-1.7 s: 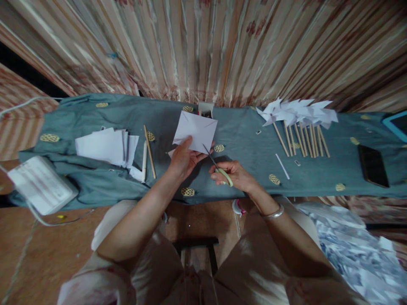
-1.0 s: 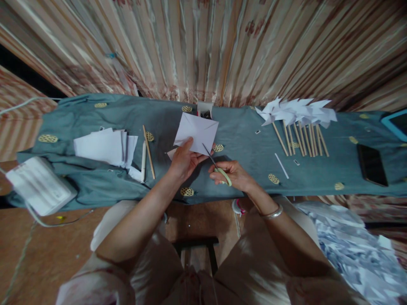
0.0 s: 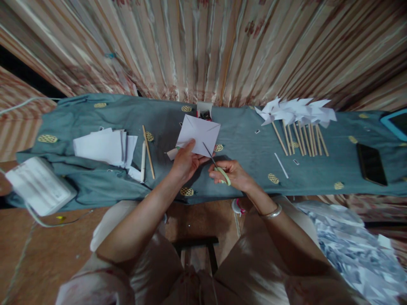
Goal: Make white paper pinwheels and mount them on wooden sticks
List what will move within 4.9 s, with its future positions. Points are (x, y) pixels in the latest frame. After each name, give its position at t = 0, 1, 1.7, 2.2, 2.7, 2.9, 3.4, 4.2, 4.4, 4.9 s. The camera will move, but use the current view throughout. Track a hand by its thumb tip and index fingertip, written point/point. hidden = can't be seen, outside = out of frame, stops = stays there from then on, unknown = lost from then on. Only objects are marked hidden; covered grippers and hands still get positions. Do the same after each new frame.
white paper square with diagonal cuts: (199, 136) (201, 138) (202, 138) (202, 138) (199, 136) (195, 135) (214, 157) (212, 161) stops
scissors with light green handles: (216, 165) (216, 165) (217, 165) (216, 164) (218, 168) (224, 171) (249, 156) (245, 149) (244, 151) (242, 146)
left hand: (195, 140)/(203, 136) (198, 143)/(206, 139) (198, 144)/(207, 142) (198, 144)/(207, 140) (196, 140)/(201, 136) (192, 140)/(199, 137) (209, 159)/(214, 155) (221, 178)/(227, 184) (227, 186)/(231, 192) (207, 175)/(213, 168)
right hand: (208, 175)/(212, 177) (208, 176)/(212, 175) (208, 177)/(212, 175) (208, 174)/(213, 176) (209, 181)/(212, 178) (218, 184)/(221, 178) (247, 162)/(254, 155) (247, 157)/(251, 149) (245, 157)/(249, 149) (226, 155)/(232, 141)

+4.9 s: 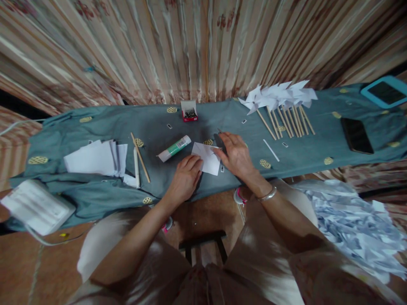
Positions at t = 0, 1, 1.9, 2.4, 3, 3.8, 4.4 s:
green and white glue stick: (176, 147) (176, 147) (181, 141) (208, 157) (212, 149) (225, 139) (221, 138)
white glue stick cap: (163, 156) (163, 156) (165, 155) (194, 175) (194, 168) (181, 153) (179, 152)
left hand: (200, 172)/(205, 163) (176, 166)/(179, 163) (174, 152)/(171, 151) (198, 167)/(201, 175) (199, 162)/(203, 170) (181, 158)/(185, 143) (213, 182)/(215, 163)
right hand: (215, 149)/(220, 135) (220, 147)/(221, 133) (197, 152)/(196, 143) (202, 170)/(199, 164) (210, 155)/(209, 158) (220, 145)/(220, 145) (218, 144)/(218, 148)

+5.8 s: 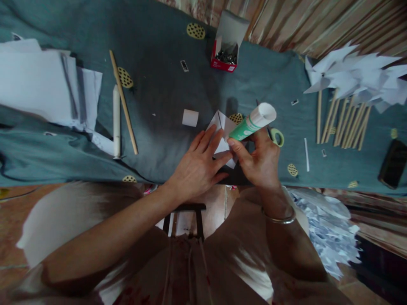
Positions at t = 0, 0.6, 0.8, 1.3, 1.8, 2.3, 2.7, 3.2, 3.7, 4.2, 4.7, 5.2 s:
green and white glue stick: (249, 125) (244, 124) (243, 124) (240, 128) (244, 131) (249, 128) (248, 125) (247, 123) (244, 123) (241, 128) (246, 130) (252, 131)

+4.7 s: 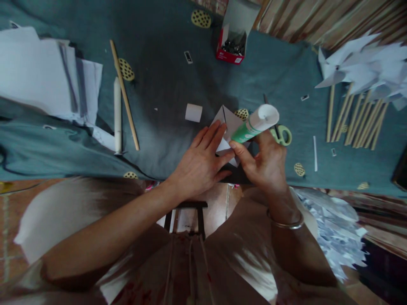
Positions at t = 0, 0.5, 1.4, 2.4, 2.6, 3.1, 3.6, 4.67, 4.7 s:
green and white glue stick: (252, 126) (259, 127) (256, 118) (254, 127) (250, 126) (253, 119) (296, 109) (262, 116) (262, 116)
white glue stick cap: (193, 113) (193, 113) (193, 113) (193, 113) (193, 113) (193, 113) (193, 113) (216, 120) (216, 120)
left hand: (227, 170)/(235, 153) (227, 171)/(237, 151) (226, 170)/(236, 153) (227, 170)/(236, 155) (227, 170)/(234, 155) (227, 171)/(235, 155) (222, 158)/(235, 130) (219, 132)/(217, 114) (219, 132)/(217, 114)
right hand: (231, 144)/(240, 138) (237, 142)/(245, 137) (233, 135)/(241, 131) (232, 145)/(240, 140) (230, 144)/(237, 138) (232, 134)/(239, 132) (291, 108)/(282, 114) (266, 115)/(256, 119) (265, 116)/(255, 119)

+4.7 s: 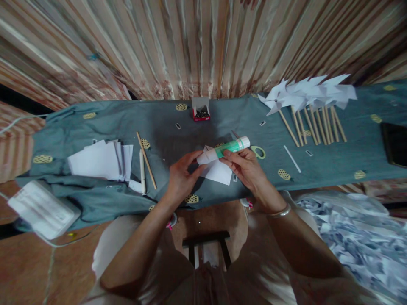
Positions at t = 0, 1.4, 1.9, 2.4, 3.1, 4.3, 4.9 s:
green and white glue stick: (229, 148) (183, 146) stops
white glue stick cap: (202, 158) (169, 154) stops
left hand: (206, 165)/(203, 153) (179, 154)/(176, 145) (215, 183)/(217, 178) (220, 182)/(218, 178) (221, 187)/(222, 184) stops
right hand: (224, 151)/(224, 152) (234, 164)/(228, 162) (234, 174)/(223, 170) (233, 176)/(224, 172) (226, 181)/(225, 181) (224, 176)/(223, 176) (226, 182)/(223, 178)

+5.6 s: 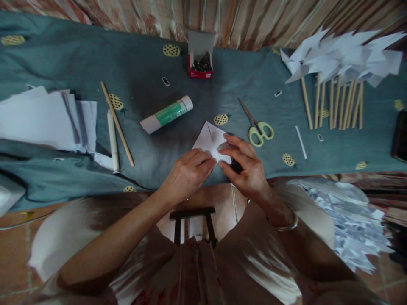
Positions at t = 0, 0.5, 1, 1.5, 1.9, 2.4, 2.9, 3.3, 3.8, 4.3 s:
white paper square with diagonal cuts: (212, 146) (212, 146) (212, 145) (216, 146) (208, 139) (206, 138) (216, 147) stops
left hand: (213, 166)/(216, 165) (213, 165)/(215, 165) (214, 166)/(215, 165) (215, 167)/(216, 163) (193, 150)/(199, 144) (209, 161)/(208, 162) (208, 171)/(207, 170) (212, 175)/(222, 172) (214, 176)/(219, 173) (214, 174)/(219, 170)
right hand: (221, 164)/(217, 155) (221, 164)/(213, 152) (221, 165)/(209, 152) (237, 153)/(228, 134) (237, 156)/(226, 145) (230, 161)/(222, 146) (229, 166)/(224, 167) (223, 161)/(220, 162) (226, 166)/(225, 164) (223, 159)/(221, 160)

